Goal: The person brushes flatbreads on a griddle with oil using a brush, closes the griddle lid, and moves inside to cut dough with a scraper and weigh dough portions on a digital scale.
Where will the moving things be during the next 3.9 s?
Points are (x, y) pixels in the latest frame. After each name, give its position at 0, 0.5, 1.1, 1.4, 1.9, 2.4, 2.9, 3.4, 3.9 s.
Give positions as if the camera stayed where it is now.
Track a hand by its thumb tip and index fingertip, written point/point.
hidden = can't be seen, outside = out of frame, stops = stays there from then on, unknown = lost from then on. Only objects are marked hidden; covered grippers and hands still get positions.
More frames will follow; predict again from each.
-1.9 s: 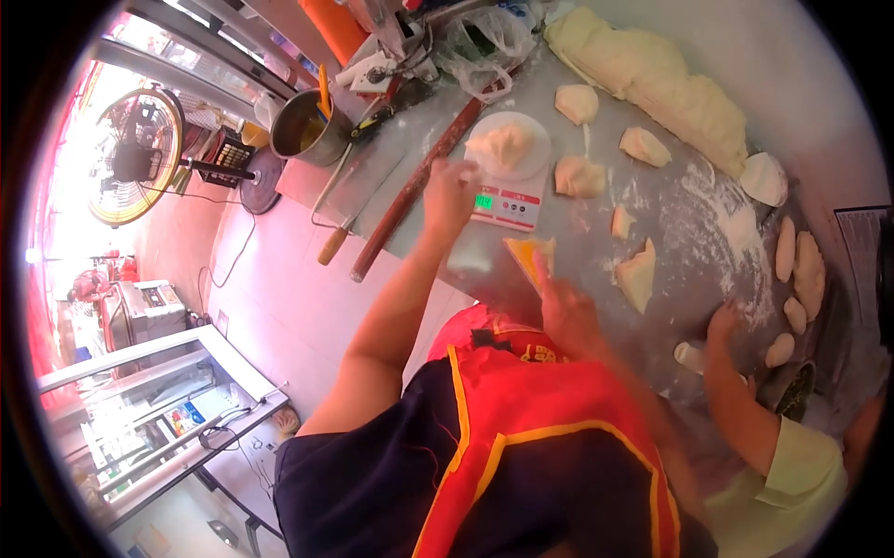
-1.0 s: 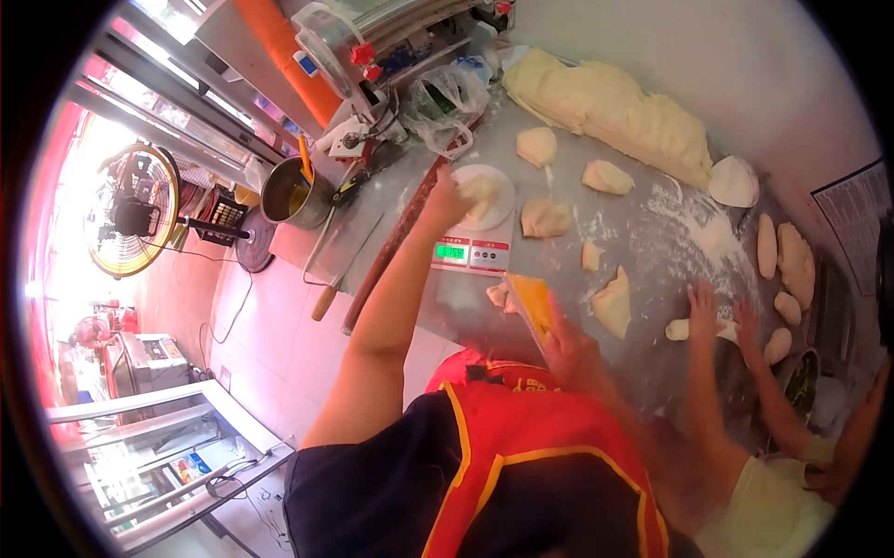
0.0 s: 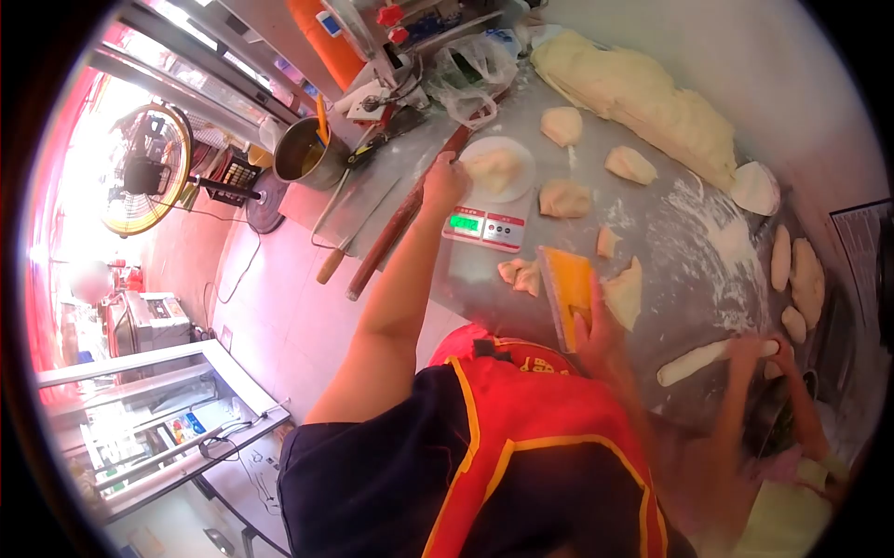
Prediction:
orange dough scraper: (566, 290) (590, 293) (728, 340) (701, 337) (704, 337) (693, 310) (627, 265) (569, 245) (559, 263)
lumpy dough portion: (492, 169) (503, 156) (648, 212) (637, 210) stops
wedge-shaped dough portion: (624, 294) (624, 294) (624, 294) (625, 295) (620, 304) (572, 210) (503, 162) (492, 163) (492, 163)
left hand: (463, 162)/(450, 151) (508, 156)/(504, 136) (647, 252)/(661, 227) (643, 288)/(633, 264) (612, 341)/(640, 326) (576, 233)/(583, 216) (487, 162)/(482, 142) (435, 196)/(433, 185) (497, 267)/(496, 252)
right hand: (583, 317)/(597, 275) (603, 323)/(622, 286) (716, 367)/(754, 363) (695, 360)/(731, 347) (700, 360)/(736, 350) (691, 335)/(727, 318) (633, 291)/(668, 256) (585, 267)/(606, 222) (577, 285)/(589, 238)

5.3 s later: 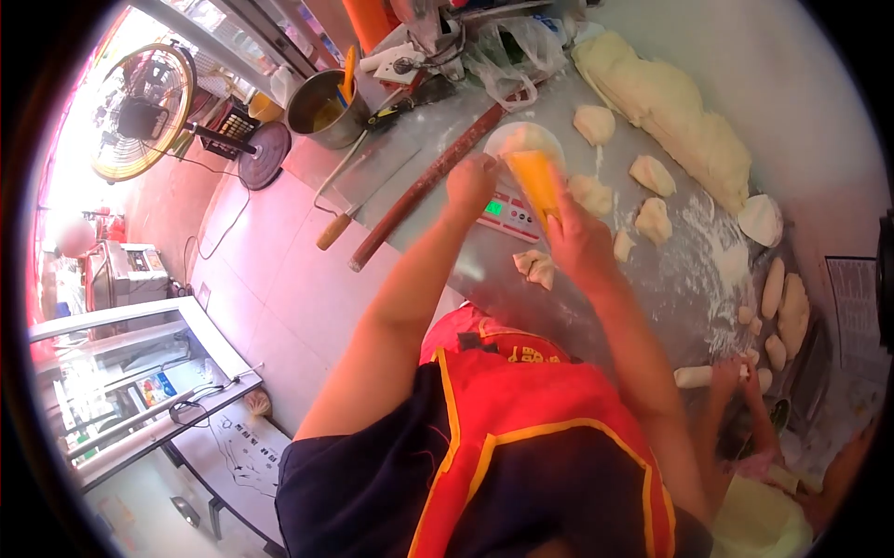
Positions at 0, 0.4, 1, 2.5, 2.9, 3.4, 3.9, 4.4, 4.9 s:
orange dough scraper: (534, 181) (505, 167) (587, 298) (662, 286) (657, 290) (598, 257) (525, 171) (506, 160) (590, 257)
left hand: (496, 169)/(492, 165) (493, 173)/(489, 171) (538, 274)/(539, 250) (704, 127)/(700, 103) (701, 104)/(692, 100) (487, 170)/(484, 161) (497, 166)/(491, 166) (493, 166)/(490, 165) (480, 156)/(481, 158)
right hand: (559, 221)/(559, 169) (533, 208)/(514, 159) (601, 318)/(611, 275) (669, 309)/(685, 283) (664, 319)/(679, 290) (614, 284)/(636, 239) (543, 210)/(547, 156) (523, 200)/(517, 152) (594, 292)/(614, 246)

